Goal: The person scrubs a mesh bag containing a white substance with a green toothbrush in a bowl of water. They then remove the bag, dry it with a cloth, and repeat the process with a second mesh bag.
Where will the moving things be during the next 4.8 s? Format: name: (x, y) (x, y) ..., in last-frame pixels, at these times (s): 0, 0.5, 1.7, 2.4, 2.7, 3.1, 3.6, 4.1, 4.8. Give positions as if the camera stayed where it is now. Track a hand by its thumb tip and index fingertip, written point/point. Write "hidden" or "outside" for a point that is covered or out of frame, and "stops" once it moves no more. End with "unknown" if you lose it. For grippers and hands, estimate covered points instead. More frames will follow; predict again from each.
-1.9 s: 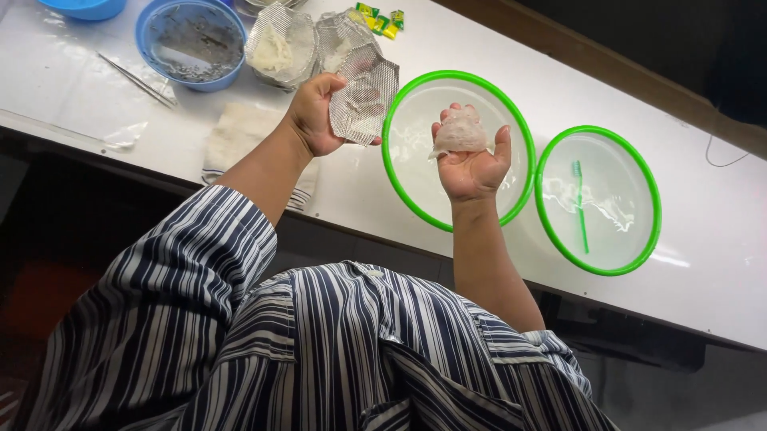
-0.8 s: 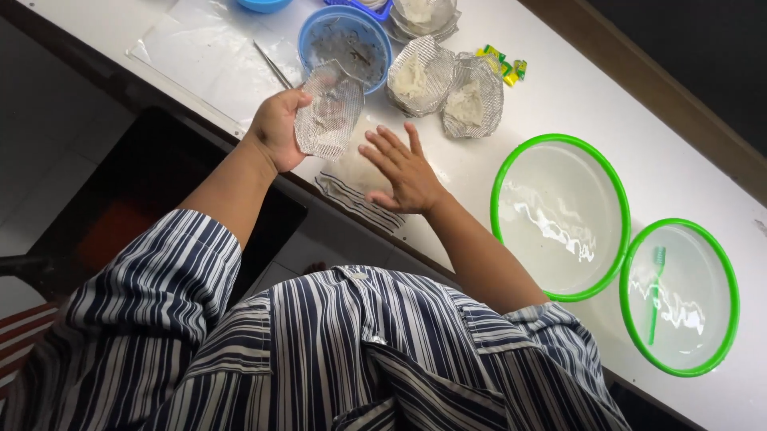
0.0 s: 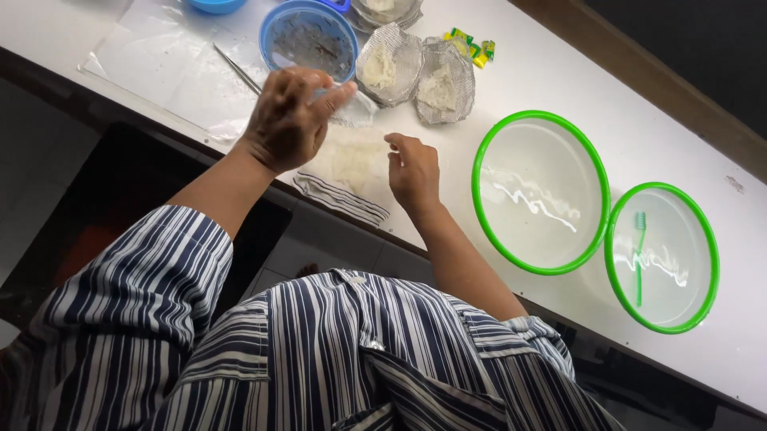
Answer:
wire mesh holder: (348, 105) (298, 107) (321, 134) stops
white cloth with dark stripes: (348, 174) (355, 168) (411, 174) (423, 167) (512, 159) (553, 196) (559, 192) (596, 210) (547, 197)
left hand: (325, 102)/(351, 87) (274, 118)/(274, 71) (406, 222)/(398, 212) (434, 167)/(422, 165) (507, 167)/(509, 165) (572, 208)/(557, 210) (579, 189)/(568, 188) (604, 209)/(600, 225) (601, 184)/(583, 182)
right hand: (396, 154)/(387, 140) (405, 179)/(412, 181) (407, 181)/(406, 174) (424, 165)/(421, 158) (557, 126)/(535, 98) (538, 151)/(556, 140) (558, 141)/(535, 150) (618, 162)/(604, 181) (543, 126)/(546, 138)

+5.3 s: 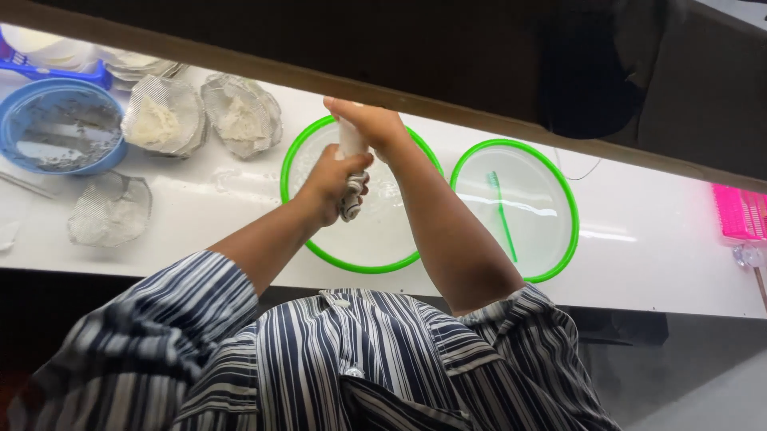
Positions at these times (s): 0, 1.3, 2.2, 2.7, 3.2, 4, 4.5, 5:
wire mesh holder: (110, 210) (110, 210) (110, 210) (110, 210) (133, 205) (182, 202) (189, 205) (160, 211)
white fibrous nest piece: hidden hidden (212, 235) (275, 224) (265, 223) (170, 194) (191, 201) (162, 203)
white cloth with dark stripes: (352, 165) (199, 217) (224, 231) (229, 232) (202, 250) stops
left hand: (371, 156)/(359, 156) (205, 238)/(174, 220) (210, 246)/(212, 240) (234, 223)/(241, 213) (117, 208)/(87, 190) (198, 227)/(188, 185) (180, 211)/(170, 185) (152, 214)/(144, 192)
right hand: (314, 109)/(334, 122) (204, 264)/(223, 227) (222, 248)/(222, 223) (301, 213)/(279, 200) (295, 208)/(271, 201) (147, 192)/(184, 153) (226, 190)/(225, 175) (203, 226)/(214, 207)

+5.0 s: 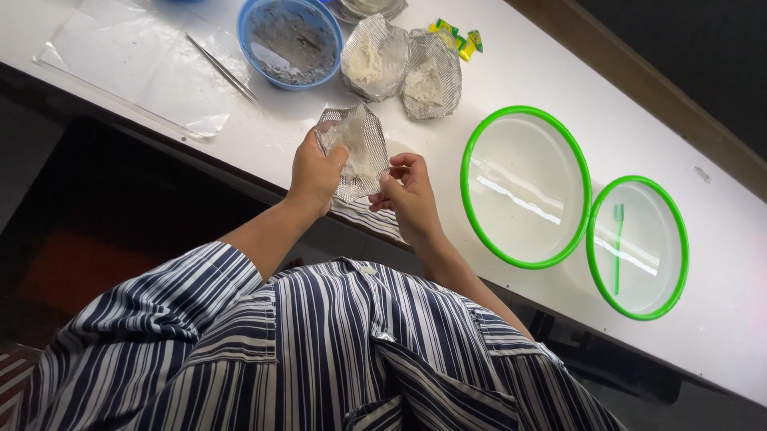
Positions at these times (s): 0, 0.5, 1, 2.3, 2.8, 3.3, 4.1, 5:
wire mesh holder: (352, 151) outside outside hidden hidden hidden hidden hidden
white fibrous nest piece: (354, 144) outside outside hidden hidden hidden hidden hidden
wire mesh holder: (375, 56) (375, 56) (375, 56) (375, 56) (425, 141) (391, 127) (482, 131) (431, 167)
white fibrous nest piece: (364, 61) (364, 61) (364, 61) (364, 61) (419, 148) (409, 146) (391, 142) (432, 131)
left hand: (345, 151)/(340, 128) (198, 143)/(212, 119) (137, 166)/(171, 146) (333, 162)/(341, 153) (395, 171)/(448, 162) (370, 109)/(388, 110) (393, 142)/(407, 116) (440, 131)/(451, 116)
right hand: (385, 177)/(394, 161) outside outside (389, 35)/(389, 37) (422, 102)/(423, 106) (423, 142)/(415, 135) (494, 167)/(496, 160) (506, 244)/(514, 220)

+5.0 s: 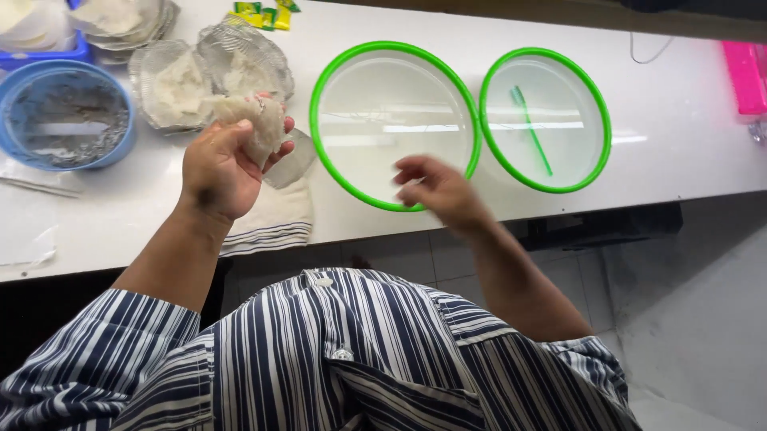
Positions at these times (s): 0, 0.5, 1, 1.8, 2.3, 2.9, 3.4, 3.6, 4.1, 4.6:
white fibrous nest piece: (254, 125) (394, 138) (396, 136) (394, 154) (388, 153) (390, 148) (393, 145) (393, 139) (380, 132) (379, 128)
green toothbrush: (532, 131) (523, 129) (566, 87) (439, 140) (430, 141) (428, 128) (428, 132) (424, 112) (438, 124) (431, 137)
left hand: (249, 123)/(255, 100) (401, 139)/(394, 124) (400, 144)/(396, 126) (393, 154)/(391, 140) (394, 152)/(387, 136) (393, 146)/(389, 129) (399, 138)/(389, 122) (401, 139)/(394, 123) (390, 135)/(375, 116) (387, 144)/(378, 116)
right hand: (400, 192)/(398, 163) (526, 152)/(525, 153) (579, 113)/(571, 94) (465, 150)/(449, 139) (455, 154)/(436, 143) (450, 144)/(433, 131) (450, 142)/(434, 129) (446, 132)/(431, 119) (463, 149)/(448, 133) (455, 155)/(438, 139)

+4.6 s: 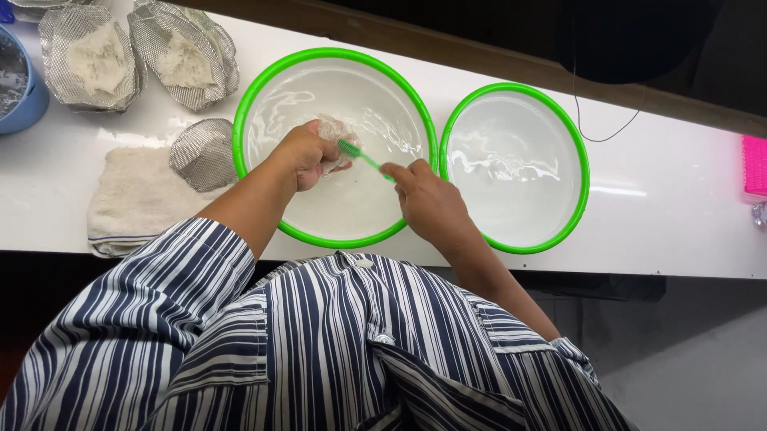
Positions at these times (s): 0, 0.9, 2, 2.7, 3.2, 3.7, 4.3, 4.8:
white fibrous nest piece: (336, 140) (336, 142) (340, 147) (356, 168) (343, 134) (339, 151) (337, 150) (332, 138)
green toothbrush: (374, 164) (372, 170) (378, 142) (394, 114) (381, 109) (362, 147) (371, 139) (374, 151)
left hand: (337, 160)/(336, 127) (339, 156)/(335, 123) (337, 163)/(345, 133) (351, 147)/(356, 122) (333, 131)/(336, 111) (335, 144)/(334, 131) (333, 140)/(335, 127) (339, 147)/(332, 122)
right hand: (399, 188)/(385, 167) (401, 192)/(385, 173) (403, 165)/(387, 147) (372, 146)/(374, 144) (375, 143)/(387, 118) (389, 170)/(370, 152) (394, 161)/(377, 140) (403, 183)/(386, 159)

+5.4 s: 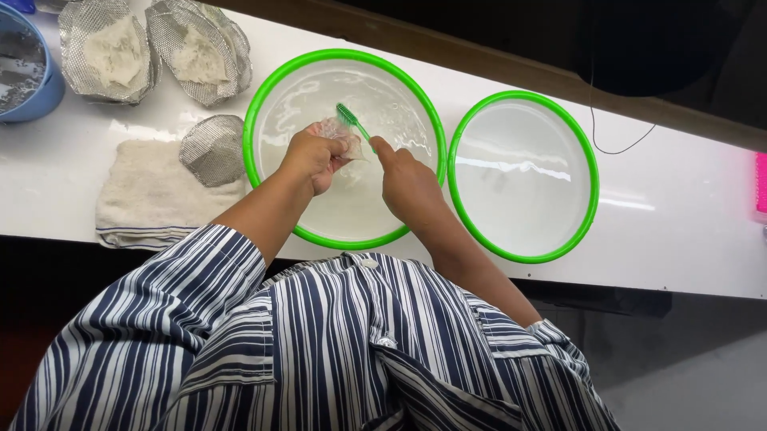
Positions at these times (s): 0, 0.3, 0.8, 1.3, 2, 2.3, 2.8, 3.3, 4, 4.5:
white fibrous nest piece: (342, 140) (345, 143) (339, 143) (343, 142) (339, 136) (350, 147) (362, 126) (347, 133) stops
green toothbrush: (367, 136) (368, 142) (367, 141) (367, 148) (369, 160) (373, 110) (379, 95) (393, 152) (374, 163) (375, 155)
left hand: (348, 146)/(338, 126) (351, 153)/(344, 128) (346, 149)/(335, 125) (350, 151)/(345, 128) (351, 150)/(344, 125) (351, 151)/(351, 127) (321, 109)/(365, 144) (352, 158)/(348, 115) (348, 152)/(344, 120) (344, 151)/(343, 118)
right hand: (395, 168)/(377, 143) (395, 175)/(378, 148) (391, 173)/(377, 148) (391, 176)/(377, 154) (391, 189)/(377, 163) (382, 137)/(384, 113) (375, 138)/(377, 128) (422, 183)/(410, 161) (406, 185)/(390, 169) (400, 176)/(387, 157)

